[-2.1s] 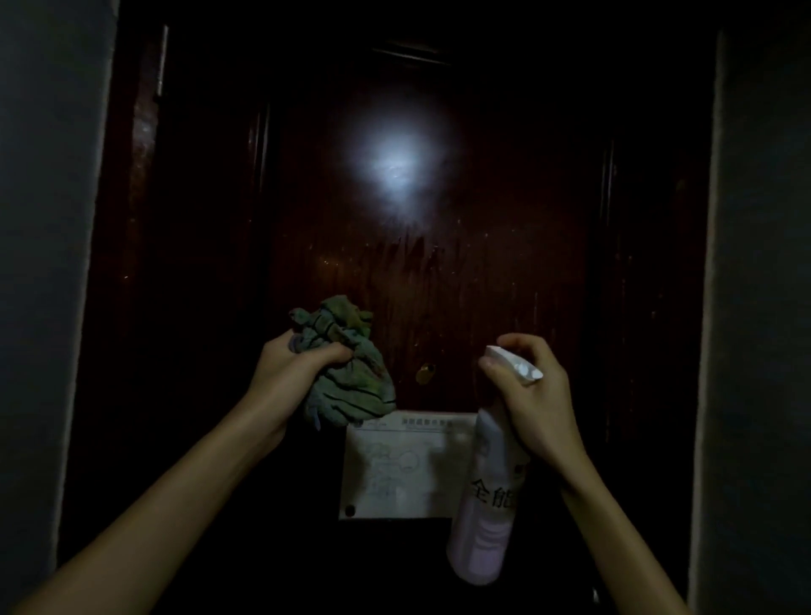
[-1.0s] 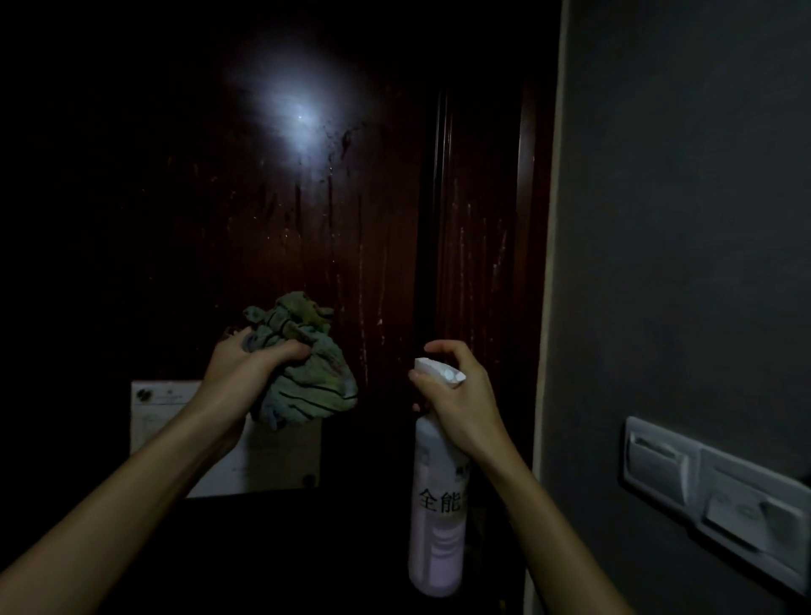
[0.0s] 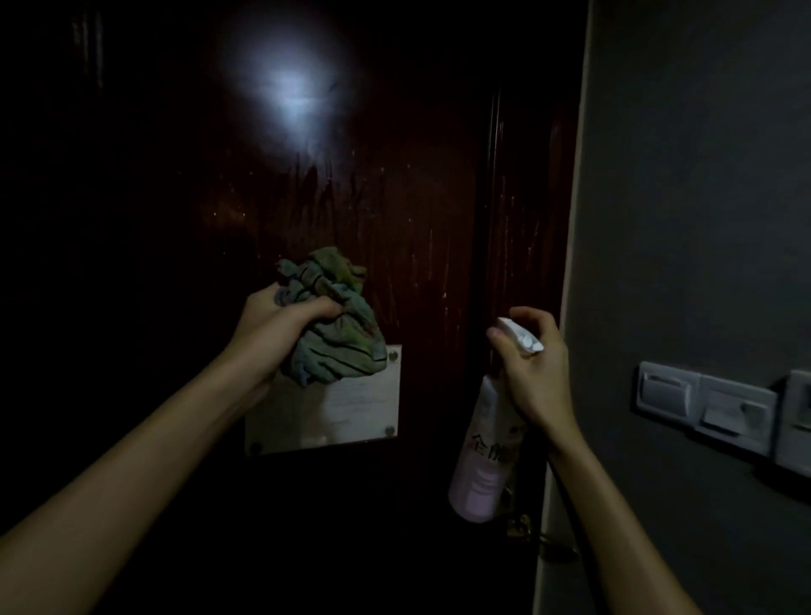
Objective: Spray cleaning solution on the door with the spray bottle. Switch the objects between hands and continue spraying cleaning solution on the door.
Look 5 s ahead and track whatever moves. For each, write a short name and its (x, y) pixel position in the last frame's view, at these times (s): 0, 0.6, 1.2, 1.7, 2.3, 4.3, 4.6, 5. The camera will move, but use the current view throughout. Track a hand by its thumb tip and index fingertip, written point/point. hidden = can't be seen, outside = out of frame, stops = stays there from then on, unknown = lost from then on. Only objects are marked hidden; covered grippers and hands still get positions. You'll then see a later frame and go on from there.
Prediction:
spray bottle with pink liquid: (493, 429) (498, 479) (501, 350) (507, 323) (472, 431) (509, 373) (504, 369) (509, 333)
green cleaning cloth: (332, 317) (371, 367) (507, 444) (543, 416) (539, 355) (579, 400) (589, 403) (653, 378)
left hand: (340, 307)/(333, 291) (381, 357)/(378, 335) (524, 433)/(525, 370) (555, 389)/(534, 343) (557, 353)/(540, 324) (531, 295)/(516, 305) (516, 287)/(513, 294) (523, 251)/(522, 258)
right hand: (494, 329)/(511, 309) (486, 356)/(497, 333) (476, 295)/(470, 299) (498, 301)/(489, 290) (492, 397)/(531, 336) (552, 426)/(560, 441) (560, 431)/(565, 422) (593, 401)/(604, 385)

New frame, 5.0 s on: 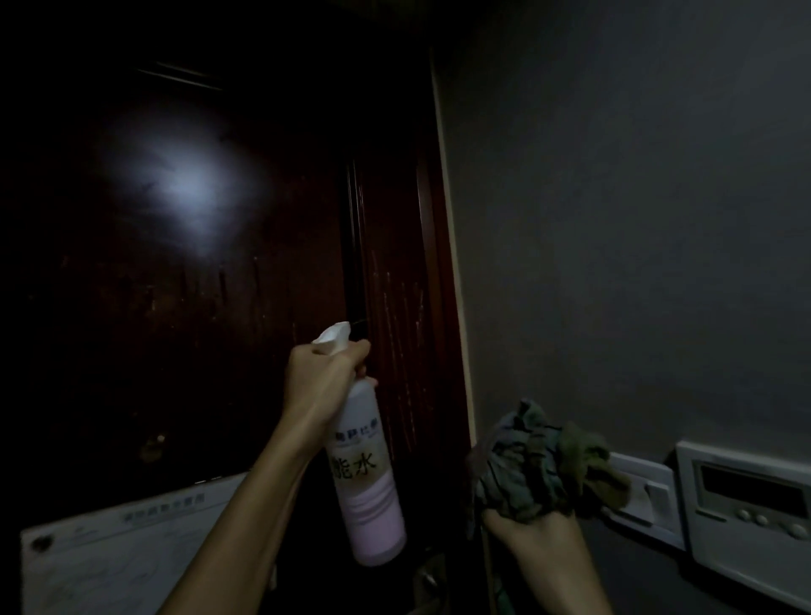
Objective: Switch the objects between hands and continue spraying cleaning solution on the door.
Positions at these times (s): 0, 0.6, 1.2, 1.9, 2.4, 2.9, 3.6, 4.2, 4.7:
spray bottle with pink liquid: (359, 450) (379, 401) (362, 408) (366, 433) (367, 458) (356, 476) (355, 497) (351, 555) (354, 580)
green cleaning cloth: (539, 472) (505, 451) (489, 433) (499, 449) (498, 463) (495, 476) (496, 492) (494, 505) (490, 513)
left hand: (367, 346)/(363, 356) (378, 305)/(375, 316) (376, 315)/(368, 324) (380, 340)/(369, 338) (383, 360)/(375, 362) (370, 379)/(357, 378) (358, 400)/(353, 404) (365, 445)/(363, 462) (365, 476)/(362, 497)
right hand: (476, 516)/(493, 486) (434, 482)/(473, 431) (478, 456)/(501, 396) (480, 441)/(516, 406) (484, 459)/(506, 420) (480, 466)/(504, 429) (480, 484)/(499, 443) (477, 498)/(498, 460) (473, 503)/(490, 464)

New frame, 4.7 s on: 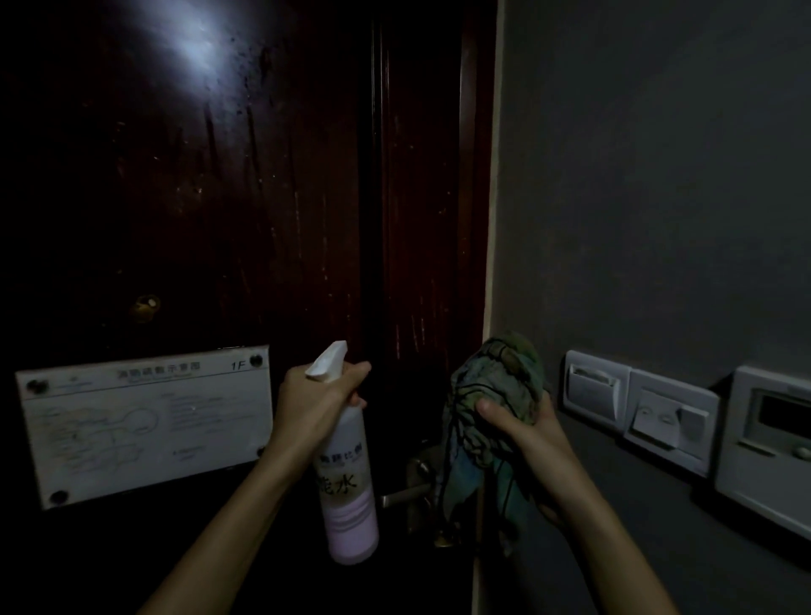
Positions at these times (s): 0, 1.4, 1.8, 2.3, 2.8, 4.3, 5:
spray bottle with pink liquid: (343, 459) (360, 496) (363, 504) (362, 505) (355, 510) (211, 501) (187, 514)
green cleaning cloth: (494, 416) (506, 447) (508, 453) (499, 447) (497, 449) (393, 453) (377, 456)
left hand: (364, 364)/(358, 384) (387, 395)/(381, 426) (390, 413)/(382, 430) (383, 406)/(380, 431) (372, 407)/(370, 430) (215, 391)/(220, 425) (189, 397)/(195, 434)
right hand: (478, 404)/(502, 369) (493, 440)/(513, 400) (492, 443)/(516, 408) (487, 438)/(509, 401) (481, 439)/(503, 403) (380, 452)/(401, 405) (365, 454)/(387, 407)

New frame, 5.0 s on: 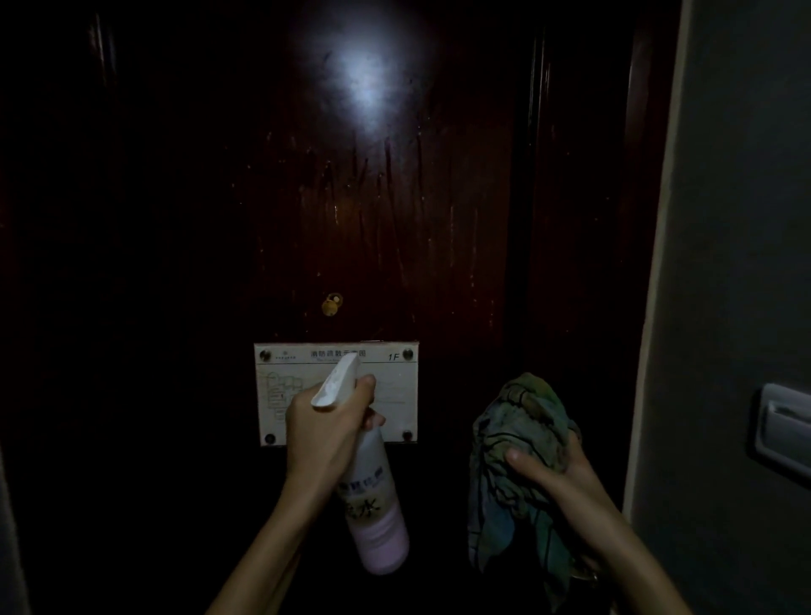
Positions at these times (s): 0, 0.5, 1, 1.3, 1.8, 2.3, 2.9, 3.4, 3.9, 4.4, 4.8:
spray bottle with pink liquid: (365, 469) (410, 438) (436, 413) (435, 396) (432, 397) (440, 389) (436, 483) (414, 548) (396, 562) (345, 578) outside
green cleaning cloth: (521, 459) (554, 444) (579, 437) (578, 434) (581, 434) (589, 424) (597, 455) (566, 486) (533, 497) (484, 519) (404, 519)
left hand: (369, 377)/(372, 407) (422, 339)/(420, 371) (452, 312)/(446, 330) (437, 294)/(422, 331) (439, 292)/(432, 324) (448, 288)/(443, 318) (457, 376)/(446, 408) (438, 439)/(422, 467) (420, 464)/(416, 484) (370, 484)/(364, 515) (254, 497)/(258, 516)
right hand: (511, 454)/(530, 414) (544, 438)/(564, 400) (563, 434)/(585, 393) (561, 429)/(585, 390) (571, 436)/(586, 391) (576, 419)/(595, 379) (588, 451)/(605, 409) (554, 480)/(573, 443) (525, 490)/(549, 457) (476, 512)/(498, 477) (392, 532)/(412, 489)

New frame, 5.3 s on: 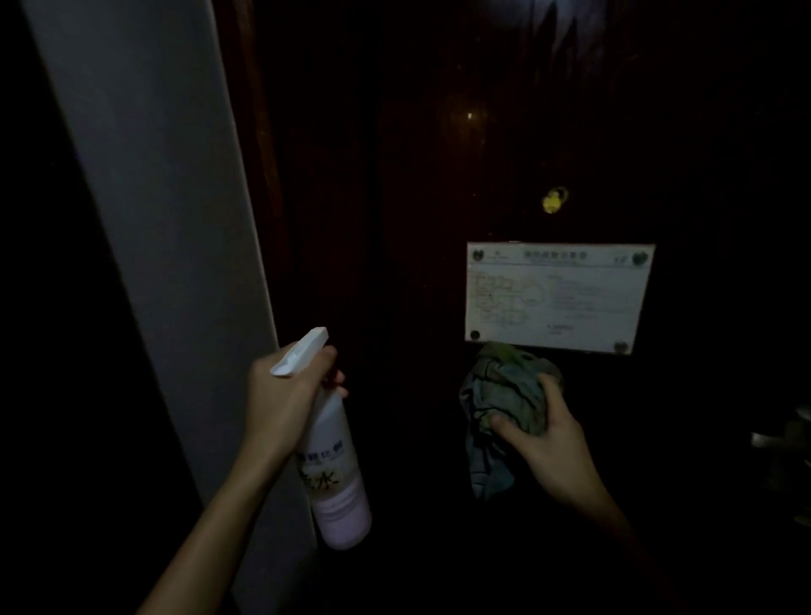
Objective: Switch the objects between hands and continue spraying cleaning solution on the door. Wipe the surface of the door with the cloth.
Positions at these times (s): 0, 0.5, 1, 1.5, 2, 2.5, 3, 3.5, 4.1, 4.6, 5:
spray bottle with pink liquid: (326, 446) (272, 270) (232, 181) (244, 214) (258, 241) (267, 282) (285, 343) (289, 405) (305, 443) (286, 372) (264, 257)
green cleaning cloth: (507, 406) (397, 212) outside (313, 10) (307, 105) (318, 184) (330, 253) (335, 353) (364, 403) (347, 335) (328, 200)
left hand: (331, 347)/(335, 366) (277, 178)/(282, 183) (227, 58)/(233, 86) (235, 127)/(239, 148) (248, 167)/(248, 187) (256, 216)/(256, 235) (275, 285)/(274, 305) (290, 347)/(292, 364) (308, 390)/(310, 398) (283, 310)/(285, 328) (265, 183)/(263, 204)
right hand: (489, 416)/(511, 375) (381, 255)/(400, 199) (309, 34)/outside (299, 65)/(304, 18) (298, 141)/(292, 115) (294, 214)/(305, 200) (313, 279)/(319, 268) (325, 371)/(322, 347) (352, 430)/(357, 428) (330, 356)/(336, 352) (308, 229)/(316, 216)

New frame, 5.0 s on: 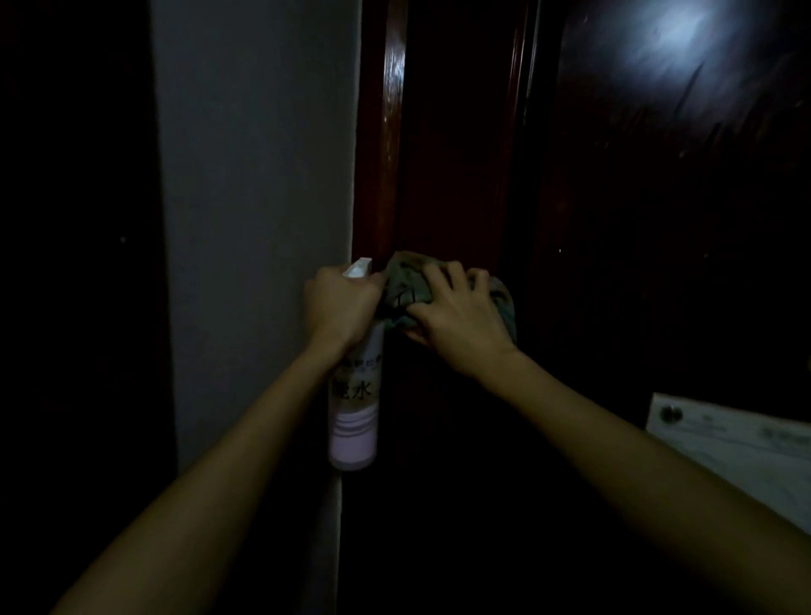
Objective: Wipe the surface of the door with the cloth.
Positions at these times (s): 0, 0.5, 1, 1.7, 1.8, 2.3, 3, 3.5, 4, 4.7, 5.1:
spray bottle with pink liquid: (357, 368) (363, 220) (449, 190) (466, 316) (467, 343) (474, 447) (475, 563) (468, 613) (478, 500) (558, 231) (577, 182)
green cleaning cloth: (444, 298) (451, 104) outside (583, 198) (578, 235) (570, 363) (566, 489) (572, 547) (575, 428) (665, 98) outside
left hand: (376, 273)/(370, 300) (389, 92)/(397, 110) (483, 47)/(496, 64) (499, 209)/(508, 210) (499, 238)/(512, 239) (499, 345)/(506, 354) (501, 467)/(503, 479) (498, 501)/(490, 541) (512, 404)/(518, 419) (617, 87)/(630, 107) (644, 14)/(655, 30)
right hand: (413, 330)/(425, 315) (411, 122)/(420, 89) (548, 34)/outside (546, 243)/(570, 210) (539, 277)/(561, 246) (538, 401)/(548, 362) (538, 533)/(536, 480) (556, 590)/(544, 531) (559, 458)/(549, 414) (675, 131)/(667, 91) (737, 32)/outside

